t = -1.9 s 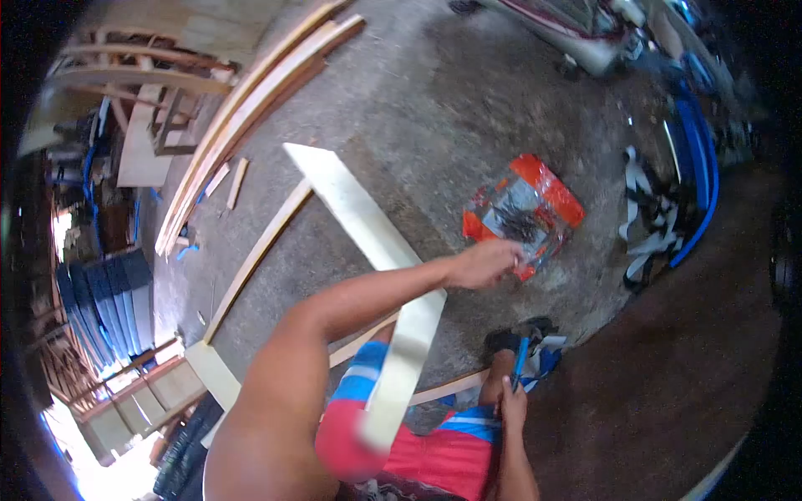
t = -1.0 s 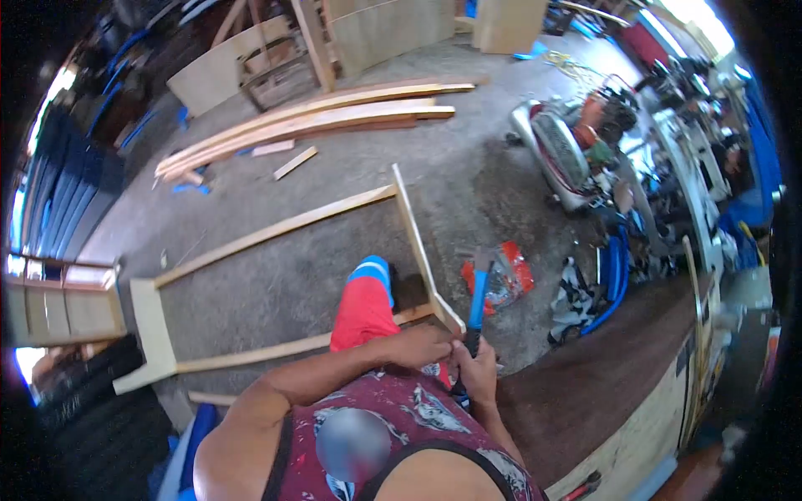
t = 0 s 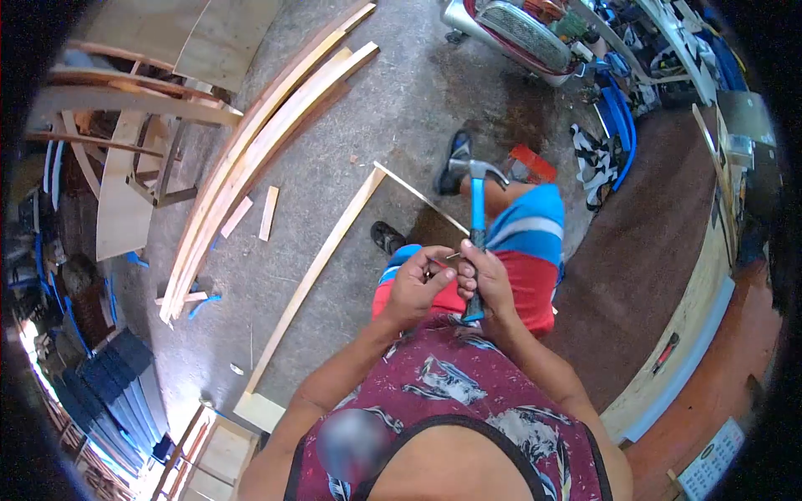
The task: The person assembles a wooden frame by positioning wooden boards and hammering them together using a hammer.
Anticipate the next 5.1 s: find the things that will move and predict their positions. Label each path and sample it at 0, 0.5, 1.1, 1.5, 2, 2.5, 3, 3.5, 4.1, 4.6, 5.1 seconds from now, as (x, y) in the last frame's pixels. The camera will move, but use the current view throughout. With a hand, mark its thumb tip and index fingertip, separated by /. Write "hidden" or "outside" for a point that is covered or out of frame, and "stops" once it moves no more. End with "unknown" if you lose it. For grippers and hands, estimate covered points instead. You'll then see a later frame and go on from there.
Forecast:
blue-handled claw hammer: (477, 230) (456, 152) (420, 164) (411, 156) (408, 152) (414, 149) (402, 159) (432, 136) (418, 149) (413, 155) (405, 148)
small bunch of metal nails: (444, 259) (404, 189) (389, 162) (384, 164) (386, 164) hidden hidden hidden hidden hidden hidden
left hand: (452, 270)/(452, 253) (414, 147)/(412, 153) (390, 160)/(389, 161) (386, 164)/(385, 165) (387, 163)/(386, 164) (389, 169)/(382, 173) stops
right hand: (467, 241)/(468, 259) (453, 157)/(458, 174) (417, 163)/(416, 172) (407, 157)/(405, 163) (409, 151)/(401, 160) (413, 149)/(405, 157) (403, 158)/(396, 167) (429, 137)/(420, 145) (420, 148)/(412, 157) (411, 154)/(404, 167) (408, 147)/(399, 159)

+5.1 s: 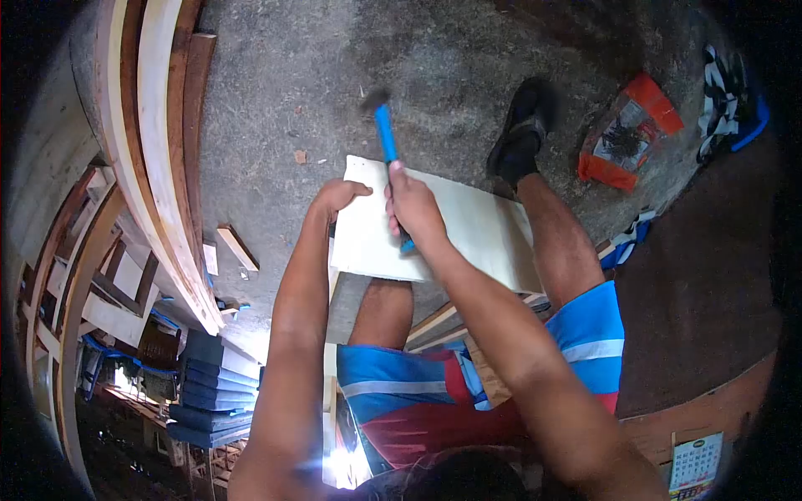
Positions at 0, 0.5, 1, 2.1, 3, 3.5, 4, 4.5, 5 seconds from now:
blue-handled claw hammer: (392, 165) (401, 169) (436, 146) (397, 134) (437, 167) (409, 156) (392, 182) (392, 175) (387, 182)
small bunch of metal nails: hidden hidden hidden (309, 125) (343, 125) (355, 125) hidden hidden hidden
left hand: (370, 192)/(369, 193) (368, 191)/(369, 190) (368, 194)/(368, 194) (320, 149)/(344, 141) (358, 153)/(361, 146) (359, 139)/(359, 134) (358, 154)/(358, 152) (359, 153)/(356, 153) (371, 195)/(367, 196)
right hand: (400, 164)/(387, 205) (406, 159)/(394, 195) (435, 153)/(413, 184) (381, 161)/(384, 169) (415, 194)/(417, 204) (390, 184)/(394, 177) (395, 188)/(384, 205) (395, 179)/(385, 203) (401, 178)/(389, 201)

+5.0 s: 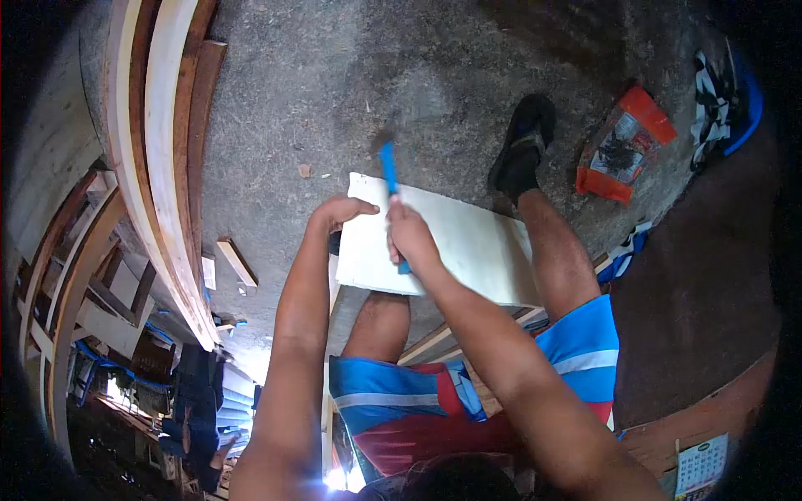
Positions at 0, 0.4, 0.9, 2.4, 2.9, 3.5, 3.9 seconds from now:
blue-handled claw hammer: (393, 195) (396, 193) (453, 136) (384, 203) (466, 216) (503, 370) outside
left hand: (375, 209)/(371, 211) (376, 208)/(376, 208) (375, 210)/(374, 208) (369, 204)/(365, 208) (473, 95)/(473, 91) (277, 398)/(282, 388) (354, 420)/(356, 414)
right hand: (407, 191)/(395, 214) (399, 188)/(391, 217) (449, 157)/(421, 173) (387, 208)/(389, 238) (464, 223)/(469, 245) (393, 358)/(441, 314) (210, 488)/(200, 473)

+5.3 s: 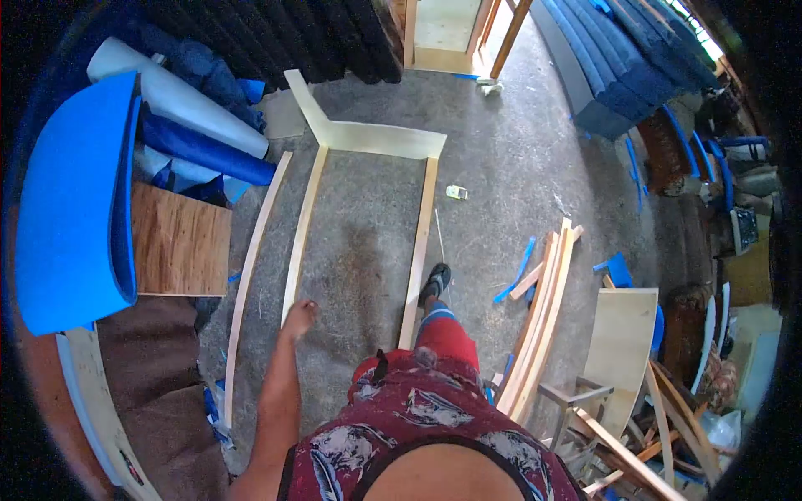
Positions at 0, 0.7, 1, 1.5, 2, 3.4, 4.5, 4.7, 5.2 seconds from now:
blue-handled claw hammer: hidden (531, 143) (493, 105) (471, 110) (451, 135) (441, 141) (442, 133) (448, 122) (444, 138)
left hand: (315, 305)/(316, 306) (401, 157)/(398, 166) (421, 101)/(421, 106) (429, 120)/(428, 123) (432, 155)/(431, 158) (435, 152)/(420, 154) (437, 150)/(421, 152) (436, 150)/(420, 154) (432, 155)/(418, 149)
right hand: (484, 420)/(491, 423) (523, 152)/(529, 158) (492, 104)/(495, 114) (471, 110)/(473, 113) (449, 134)/(450, 138) (441, 138)/(441, 145) (442, 131)/(443, 138) (447, 121)/(446, 130) (444, 135)/(445, 142)

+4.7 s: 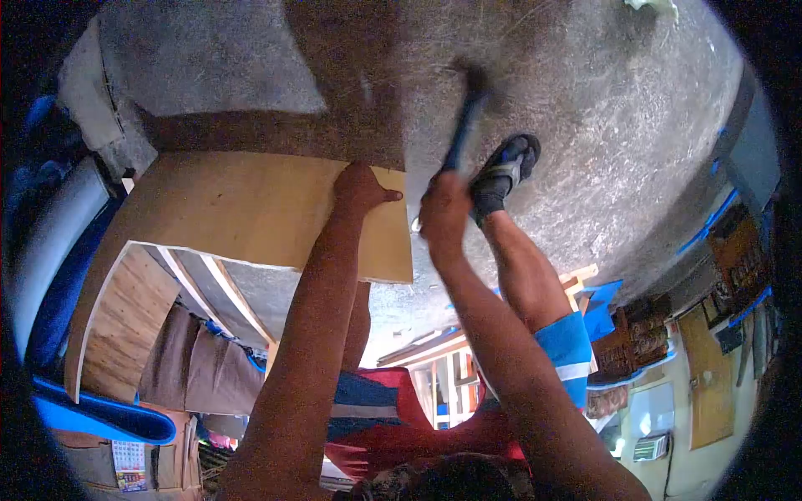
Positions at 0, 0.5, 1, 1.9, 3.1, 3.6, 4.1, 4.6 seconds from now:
blue-handled claw hammer: (455, 150) (426, 201) (425, 155) (429, 197) (430, 185) (434, 185) (440, 183) (431, 194)
left hand: (399, 199)/(362, 170) (388, 198)/(357, 151) (354, 163)/(349, 151) (377, 154)/(372, 154) (391, 171)/(384, 167) (388, 173)/(381, 170) (397, 169)/(394, 166) (394, 178)/(389, 175)
right hand: (448, 171)/(436, 186) (424, 198)/(420, 230) (429, 172)/(416, 203) (424, 207)/(427, 234) (430, 197)/(420, 224) (432, 199)/(422, 225) (447, 193)/(431, 221) (434, 203)/(423, 231)

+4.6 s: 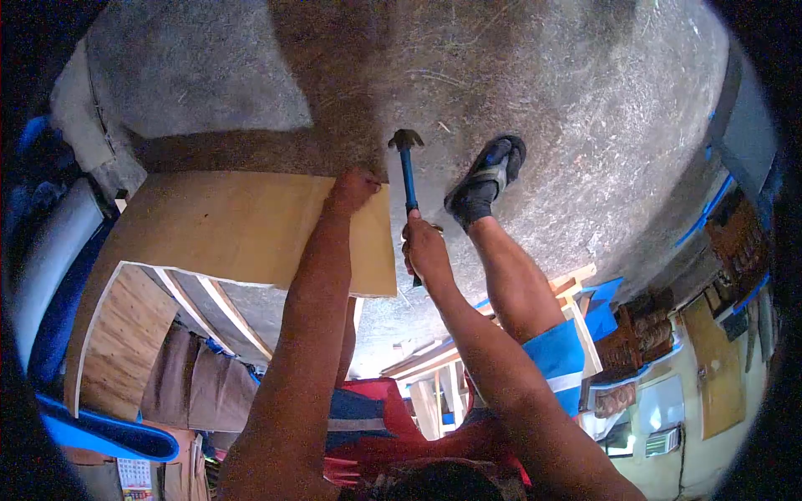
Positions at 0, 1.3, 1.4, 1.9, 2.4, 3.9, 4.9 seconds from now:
blue-handled claw hammer: (411, 203) (452, 156) (401, 214) (428, 178) (503, 130) (573, 395) hidden
left hand: (377, 189)/(373, 186) (383, 224)/(327, 179) unknown
right hand: (414, 211)/(406, 241) (441, 186)/(421, 208) (402, 219)/(401, 250) (434, 188)/(413, 230) (479, 167)/(443, 196) (574, 399)/(570, 418) outside

